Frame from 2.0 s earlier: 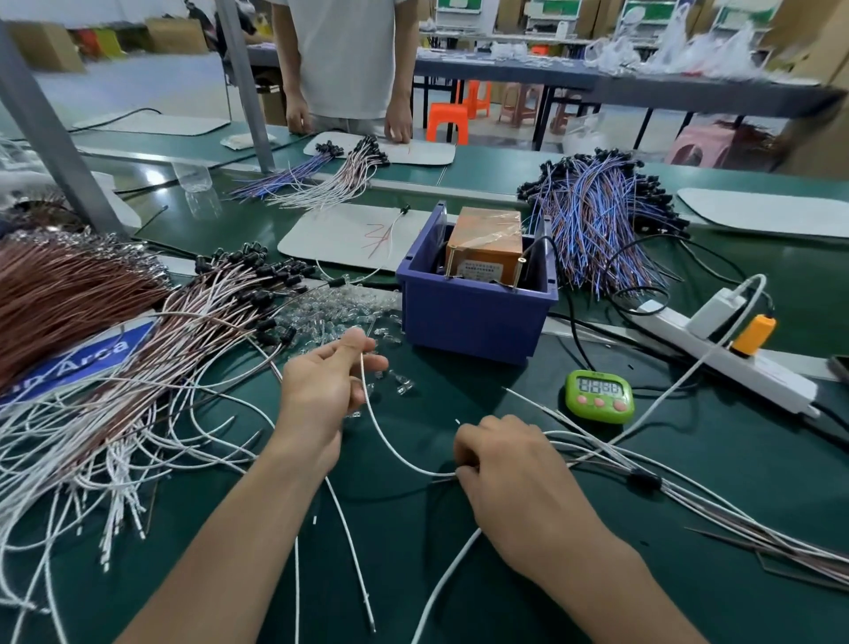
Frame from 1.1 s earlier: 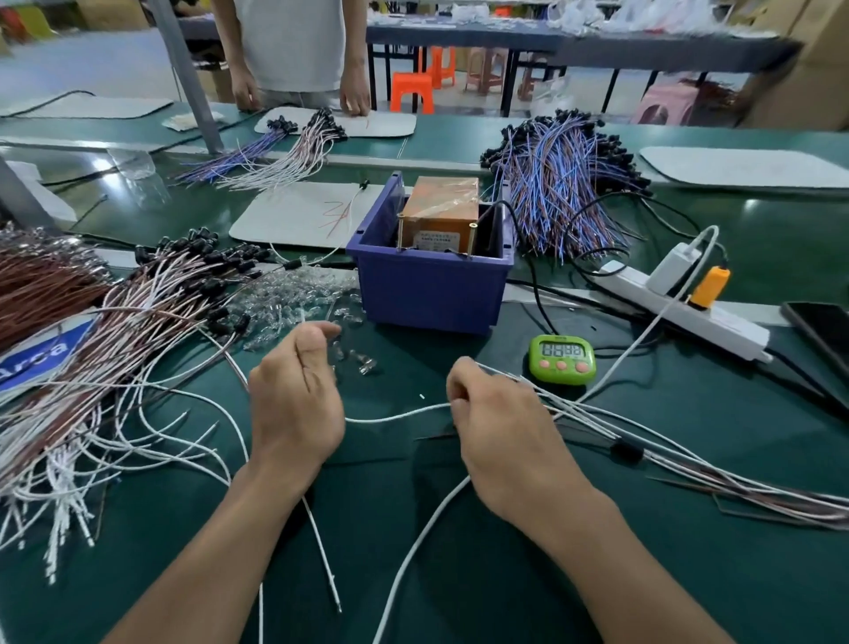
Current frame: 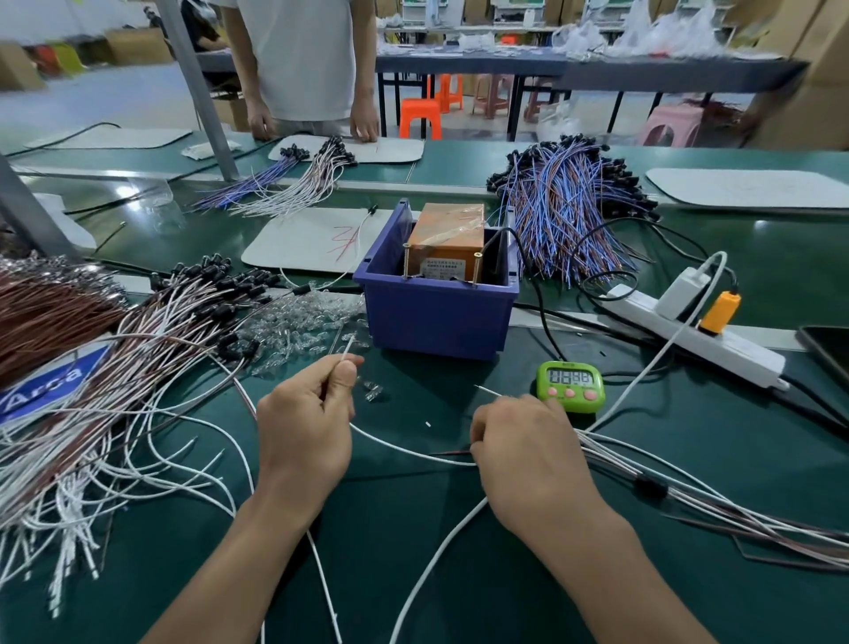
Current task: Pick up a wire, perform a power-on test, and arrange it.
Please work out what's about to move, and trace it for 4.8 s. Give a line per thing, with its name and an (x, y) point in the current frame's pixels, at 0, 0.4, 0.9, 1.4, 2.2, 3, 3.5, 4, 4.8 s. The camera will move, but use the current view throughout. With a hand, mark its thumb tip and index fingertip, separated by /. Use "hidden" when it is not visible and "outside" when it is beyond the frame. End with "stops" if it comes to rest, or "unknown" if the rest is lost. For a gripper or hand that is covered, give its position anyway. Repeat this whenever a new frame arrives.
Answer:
white and brown wire with black bulb socket: (458, 462) (474, 476) (485, 423) (487, 408) (495, 401) (499, 407) (502, 402) (500, 407) (501, 400)
left hand: (342, 360)/(362, 364) (331, 377)/(369, 364) (356, 304)/(362, 336) (374, 296)/(380, 324) (395, 289)/(398, 320) (387, 292)/(393, 321) (402, 290)/(407, 319) (401, 297)/(405, 324) (374, 294)/(382, 318)
right hand: (481, 443)/(468, 442) (498, 398)/(501, 409) (493, 321)/(499, 330) (509, 301)/(515, 310) (515, 272)/(521, 281) (527, 285)/(534, 271) (515, 277)/(526, 278) stops

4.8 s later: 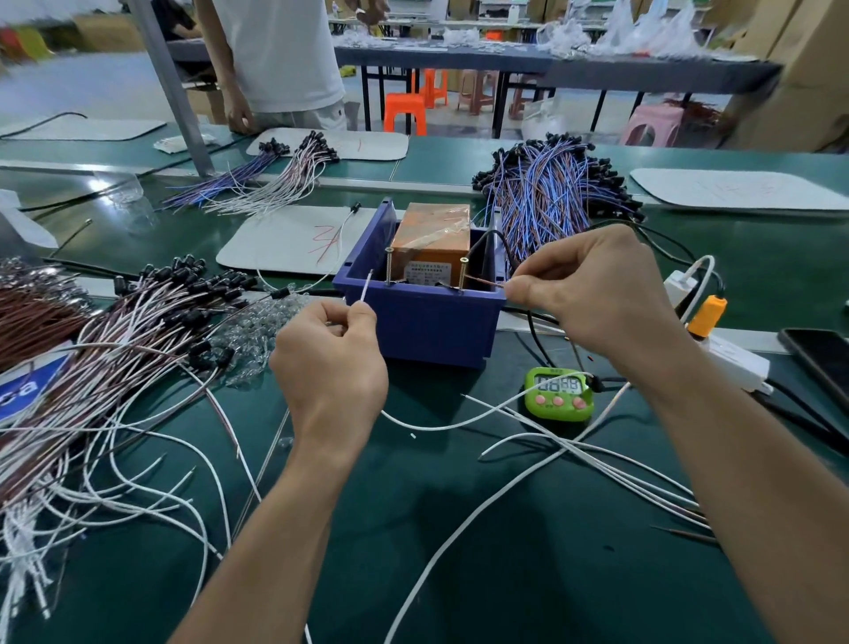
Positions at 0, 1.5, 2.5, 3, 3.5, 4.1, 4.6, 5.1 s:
white and brown wire with black bulb socket: (488, 413) (484, 446) (544, 447) (390, 481) (398, 468) (394, 462) (403, 455) (464, 469)
left hand: (354, 301)/(363, 327) (381, 328)/(390, 330) (417, 385)/(403, 405) (523, 439)/(557, 425) (528, 437)/(550, 422) (540, 437)/(553, 413) (539, 434)/(566, 428) (598, 487)/(625, 413)
right hand: (502, 287)/(510, 286) (517, 461)/(513, 473) (633, 455)/(603, 440) (581, 415)/(574, 400) (523, 433)/(533, 410) (531, 439)/(530, 415) (538, 448)/(539, 421) (634, 412)/(644, 406)

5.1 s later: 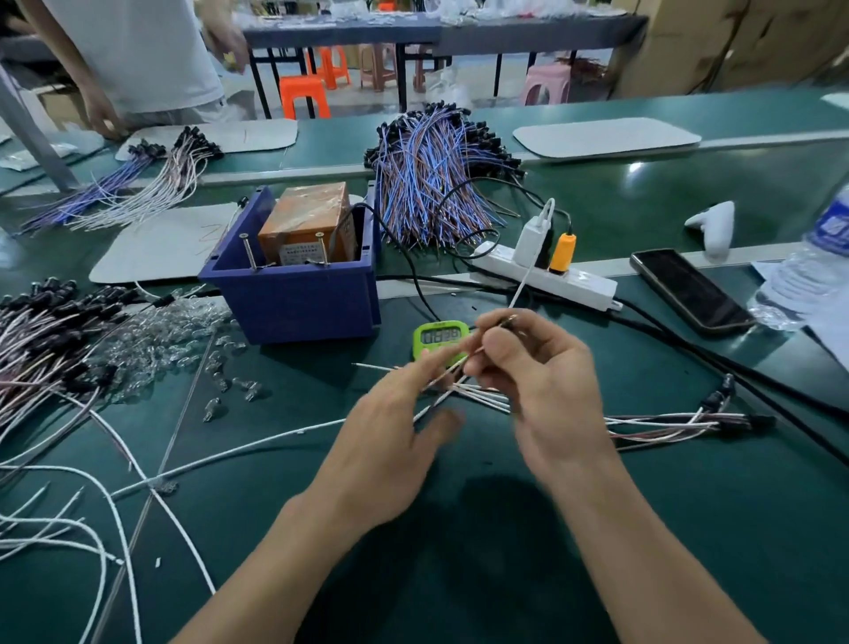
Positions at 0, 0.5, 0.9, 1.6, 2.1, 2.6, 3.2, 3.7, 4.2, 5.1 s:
white and brown wire with black bulb socket: (338, 422) (589, 369) (574, 391) hidden hidden hidden hidden hidden hidden hidden
white and brown wire with black bulb socket: hidden hidden hidden hidden (60, 436) (36, 453) (204, 359) (320, 391) (299, 402) (291, 431)
left hand: (463, 412)/(473, 344) (431, 354)/(440, 349) (427, 381)/(435, 355) (127, 435)/(131, 417) (17, 442)/outside outside (83, 429)/(78, 459) (214, 359)/(251, 358) (224, 382)/(264, 404) (191, 387)/(216, 394)
right hand: (477, 341)/(477, 334) (770, 363)/(785, 373) (729, 413)/(733, 402) (230, 448)/(207, 435) (104, 392)/(49, 355) (70, 336)/(62, 350) (325, 351)/(310, 366) (440, 427)/(426, 416) (312, 409)/(284, 390) (320, 376)/(312, 387)

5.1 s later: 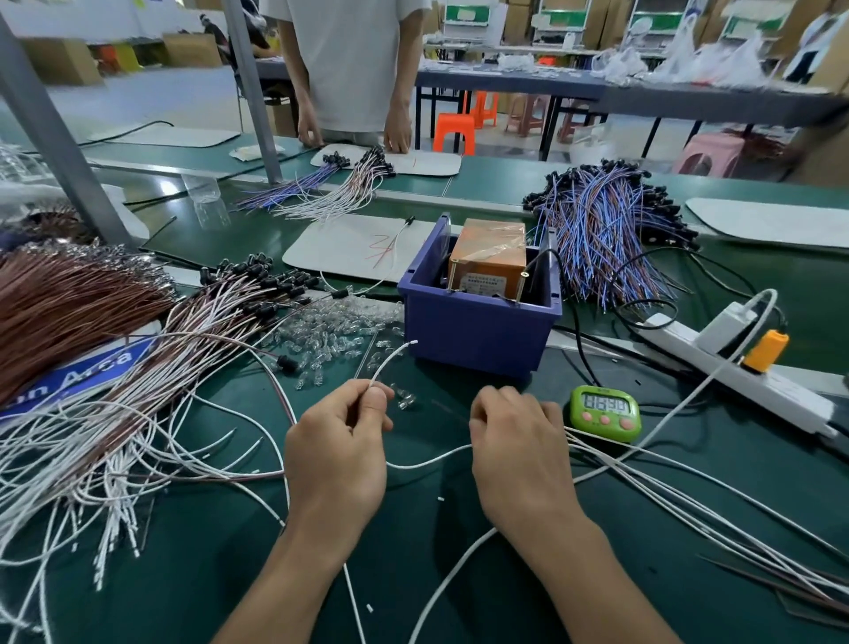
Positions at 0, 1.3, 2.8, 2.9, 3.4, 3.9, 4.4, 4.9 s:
white and brown wire with black bulb socket: (444, 455) (478, 502) (492, 484) (497, 481) (493, 499) (480, 501) (511, 475) (492, 410)
left hand: (371, 385)/(390, 398) (439, 427)/(441, 404) (436, 414)/(449, 421) (427, 401)/(441, 402) (451, 413)/(461, 409) (455, 413)/(453, 420) (432, 371)/(453, 375) (382, 317)/(412, 332)
right hand: (478, 409)/(471, 418) (466, 398)/(465, 399) (504, 382)/(472, 381) (498, 397)/(470, 398) (476, 422)/(461, 428) (461, 425)/(446, 441) (519, 387)/(505, 412) (565, 349)/(571, 357)

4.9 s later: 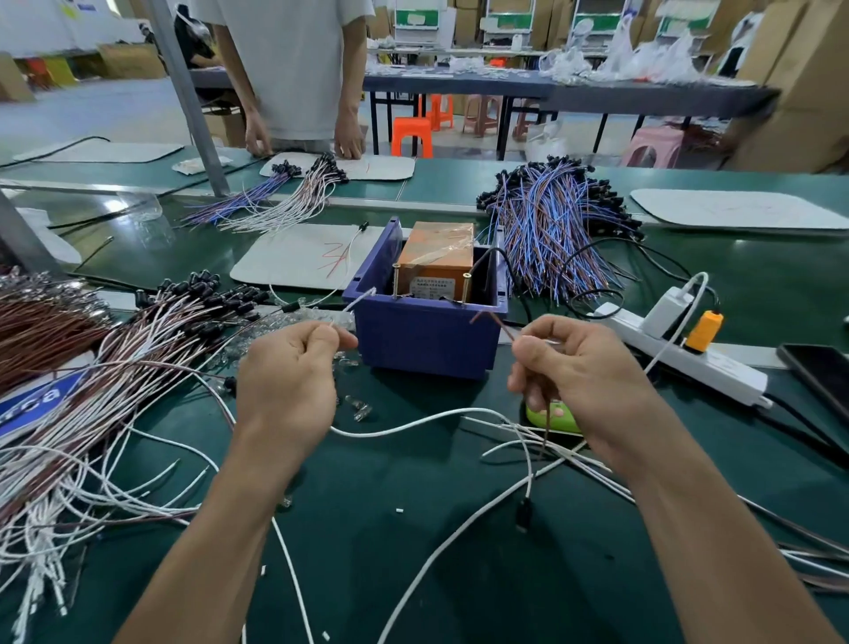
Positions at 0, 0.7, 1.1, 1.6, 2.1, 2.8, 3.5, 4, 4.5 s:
white and brown wire with black bulb socket: (444, 414) (451, 389) (452, 389) (452, 389) (453, 393) (453, 392) (460, 397) (471, 409) (463, 463)
left hand: (325, 329)/(358, 342) (339, 309)/(353, 336) (344, 305)/(360, 333) (346, 305)/(363, 330) (343, 306)/(371, 326) (343, 304)/(362, 334) (357, 303)/(373, 331) (381, 308)/(388, 338) (381, 344)/(403, 367)
right hand: (512, 346)/(517, 354) (499, 311)/(500, 332) (500, 309)/(502, 333) (498, 304)/(500, 332) (500, 306)/(502, 334) (501, 304)/(503, 332) (498, 306)/(499, 333) (496, 306)/(497, 334) (496, 315)/(494, 329)

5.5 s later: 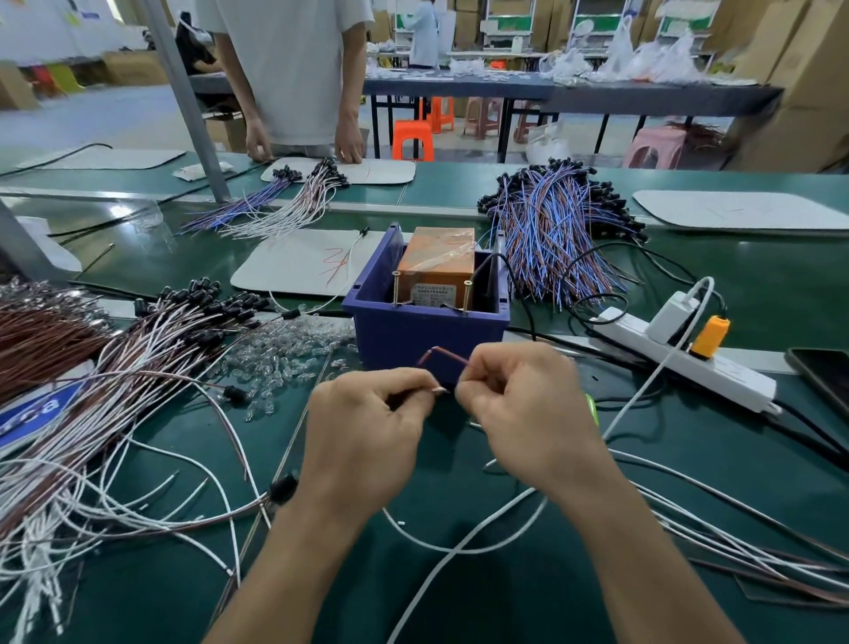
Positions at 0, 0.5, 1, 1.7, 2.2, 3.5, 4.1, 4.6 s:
white and brown wire with black bulb socket: (471, 551) (461, 481) (440, 459) (449, 444) (447, 444) (451, 450) (492, 474) (639, 458)
left hand: (431, 384)/(441, 355) (352, 331)/(353, 351) (333, 337)/(326, 325) (371, 309)/(366, 326) (364, 309)/(364, 323) (368, 311)/(374, 322) (421, 307)/(409, 316) (526, 397)/(544, 412)
right hand: (466, 387)/(471, 403) (546, 301)/(516, 337) (508, 328)/(495, 330) (509, 339)/(498, 359) (511, 333)/(491, 353) (502, 324)/(489, 357) (539, 343)/(538, 376) (699, 448)/(708, 473)

